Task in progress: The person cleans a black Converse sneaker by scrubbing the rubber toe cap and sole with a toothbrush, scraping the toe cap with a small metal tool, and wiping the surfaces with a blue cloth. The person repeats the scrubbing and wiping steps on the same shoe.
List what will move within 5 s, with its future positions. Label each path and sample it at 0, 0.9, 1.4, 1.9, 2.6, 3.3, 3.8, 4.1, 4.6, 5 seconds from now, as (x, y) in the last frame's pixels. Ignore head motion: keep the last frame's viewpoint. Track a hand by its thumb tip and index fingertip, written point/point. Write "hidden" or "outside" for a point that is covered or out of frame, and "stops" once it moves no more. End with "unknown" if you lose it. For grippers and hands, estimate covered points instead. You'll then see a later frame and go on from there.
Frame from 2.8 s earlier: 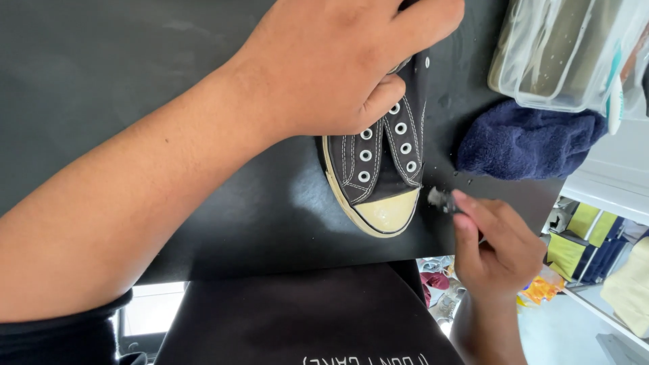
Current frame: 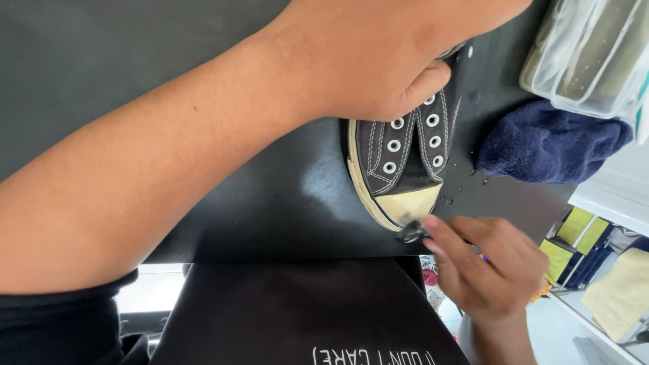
black Converse high-top sneaker: (408, 117) (412, 122) (411, 121) (407, 117) (439, 70) (442, 70) (439, 81) (439, 82) (432, 86) (429, 88)
small black-handled wire brush: (424, 231) (458, 201) (422, 210) (421, 230) outside outside outside stops
dark blue cloth: (553, 144) (553, 144) (553, 144) (553, 144) (553, 144) (553, 144) (553, 142) (486, 181) (422, 205) (424, 218)
left hand: (431, 57)/(507, 11) (432, 59)/(507, 18) (433, 55)/(509, 13) (425, 52)/(510, 7) (427, 33)/outside (428, 28)/outside (425, 36)/outside (422, 35)/outside (417, 36)/(475, 3) (412, 38)/(467, 5)
right hand: (444, 235)/(443, 213) (463, 212)/(465, 200) (436, 215)/(442, 199) (442, 231)/(449, 210) outside outside (519, 172)/(531, 141) (444, 234)/(441, 217) (424, 283)/(409, 210) (407, 231)/(402, 233)

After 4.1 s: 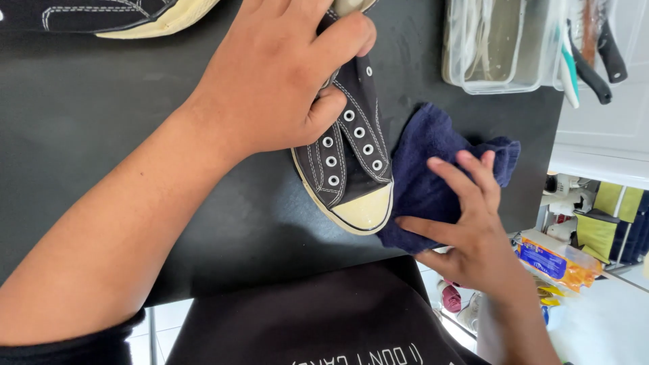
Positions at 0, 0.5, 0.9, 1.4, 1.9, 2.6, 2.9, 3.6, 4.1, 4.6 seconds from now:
black Converse high-top sneaker: (345, 112) (341, 115) (342, 117) (343, 116) (339, 119) (342, 102) (329, 161) (322, 172) (325, 159) (321, 173)
dark blue cloth: (441, 177) (367, 213) (383, 223) (395, 198) (402, 222) (474, 154) (498, 152) stops
white and teal toothbrush: (568, 66) (568, 66) (568, 66) (568, 66) (568, 66) (568, 66) (568, 66) (601, 48) (586, 89) (582, 85)
left hand: (322, 79)/(345, 47) (319, 80)/(346, 50) (318, 82)/(344, 52) (324, 81)/(345, 50) (322, 82)/(346, 53) (334, 210)/(399, 111) (365, 269)/(383, 145) (374, 275)/(380, 134) (385, 256)/(380, 122) (373, 286)/(377, 132)
right hand: (413, 234)/(404, 219) (376, 282)/(355, 220) (370, 239)/(365, 241) (399, 239)/(393, 204) (401, 255)/(398, 228) (505, 183)/(468, 156) (529, 181)/(506, 149) (611, 99)/(618, 61) (580, 130)/(584, 118) (581, 125)/(577, 115)

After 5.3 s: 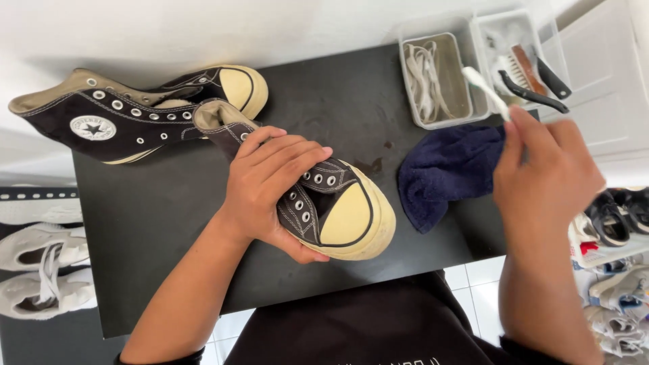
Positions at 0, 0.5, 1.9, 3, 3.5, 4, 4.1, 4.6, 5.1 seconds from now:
black Converse high-top sneaker: (294, 182) (298, 187) (305, 191) (286, 181) (284, 182) (288, 193) (288, 196) (287, 199) (277, 189)
white and teal toothbrush: (497, 103) (478, 103) (423, 213) (403, 184) (402, 179) (396, 185) (396, 190) (378, 188) (394, 218)
left hand: (332, 261)/(325, 156) (335, 262)/(328, 158) (359, 235)/(325, 152) (325, 162)/(310, 168) (327, 165)/(310, 167) (345, 199)/(311, 164) (350, 211)/(313, 166) (349, 231)/(313, 169) (340, 221)/(304, 162)
right hand: (511, 122)/(511, 109) (507, 120)/(501, 110) (435, 223)/(422, 212) (412, 214)/(398, 210) (416, 204)/(402, 203) (411, 204)/(398, 210) (412, 211)/(402, 218) (397, 200)/(397, 207) (411, 230)/(407, 246)

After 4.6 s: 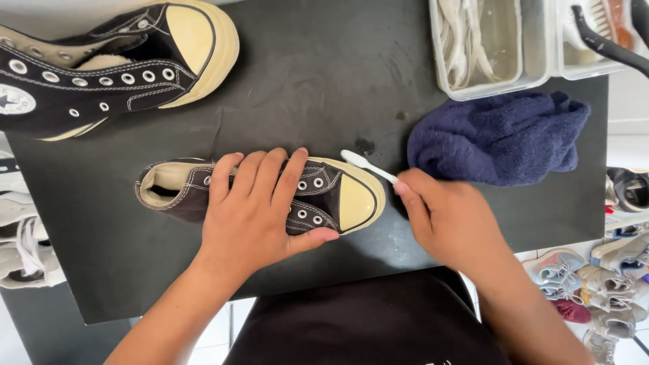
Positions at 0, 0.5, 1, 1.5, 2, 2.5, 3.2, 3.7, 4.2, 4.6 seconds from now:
black Converse high-top sneaker: (264, 195) (250, 183) (253, 172) (249, 188) (248, 197) (246, 194) (247, 185) (243, 184) (233, 183) (225, 187)
white and teal toothbrush: (380, 172) (398, 211) (384, 192) (385, 204) (387, 216) (372, 211) (387, 248) (427, 208) (379, 194) (370, 224)
left hand: (342, 233)/(297, 154) (330, 223)/(286, 143) (331, 216)/(288, 144) (326, 232)/(278, 162) (323, 242)/(274, 171) (323, 240)/(277, 169) (325, 226)/(280, 159) (347, 224)/(293, 145) (323, 233)/(282, 160) (322, 236)/(280, 163)
right hand: (403, 189)/(403, 195) (417, 225)/(411, 242) (401, 216)/(410, 233) (374, 230)/(366, 228) (407, 227)/(396, 229) (397, 217)/(394, 223) (404, 253)/(399, 254) (436, 225)/(419, 245) (395, 214)/(376, 230) (389, 227)/(391, 240)

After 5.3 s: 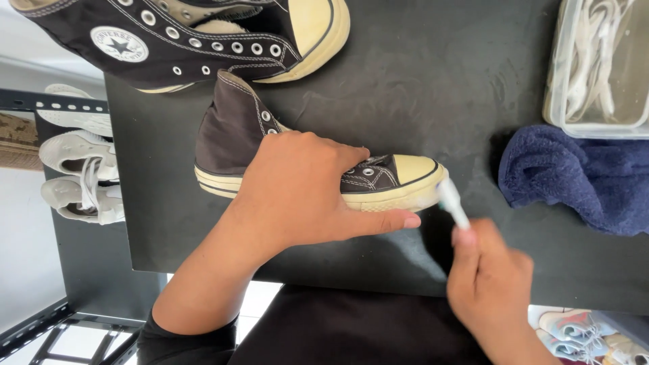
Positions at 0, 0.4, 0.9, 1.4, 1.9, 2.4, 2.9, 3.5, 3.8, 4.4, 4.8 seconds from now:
black Converse high-top sneaker: (309, 167) (315, 158) (317, 165) (314, 162) (312, 165) (303, 167) (309, 165) (307, 154) (305, 152) (315, 154) (313, 156)
white and teal toothbrush: (456, 211) (464, 194) (445, 204) (409, 230) (424, 217) (448, 204) (466, 187) (409, 213) (446, 188) (458, 181) (459, 175)
left hand: (414, 221)/(331, 197) (409, 204)/(355, 166) (379, 151)/(332, 188) (370, 147)/(328, 187) (370, 154)/(337, 188) (373, 153)/(338, 190) (374, 148)/(329, 192) (371, 121)/(315, 179) (369, 121)/(317, 179) (370, 124)/(317, 174) (375, 135)/(331, 177)
right hand: (467, 230)/(458, 243) (470, 228)/(470, 245) (448, 230)/(446, 234) (419, 250)/(429, 262) (446, 239)/(458, 257) (454, 226)/(469, 256) (468, 216)/(477, 250) (420, 231)/(426, 250) (445, 211)/(453, 239) (463, 204)/(457, 244) (467, 201)/(481, 240)

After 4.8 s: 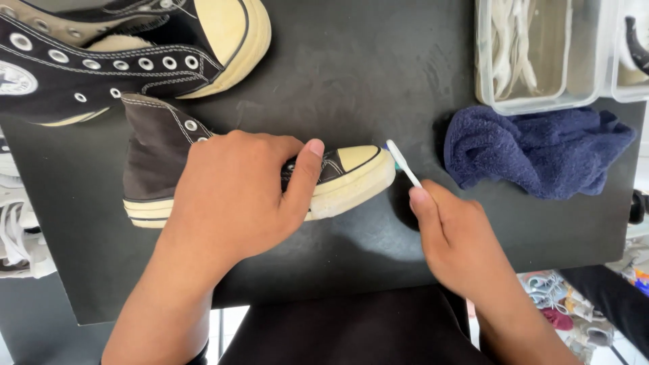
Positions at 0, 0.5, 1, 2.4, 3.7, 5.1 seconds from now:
white and teal toothbrush: (408, 170) (616, 114) (592, 78) (410, 184) (407, 191) (405, 178)
left hand: (314, 146)/(278, 195) (321, 156)/(299, 186) (342, 176)/(302, 160) (324, 152)/(280, 196) (326, 154)/(283, 190) (304, 130)/(263, 185)
right hand: (418, 196)/(437, 231) (609, 140)/(621, 147) (620, 103)/(617, 93) (431, 208)/(416, 205) (428, 206)/(418, 223) (411, 210)/(405, 235)

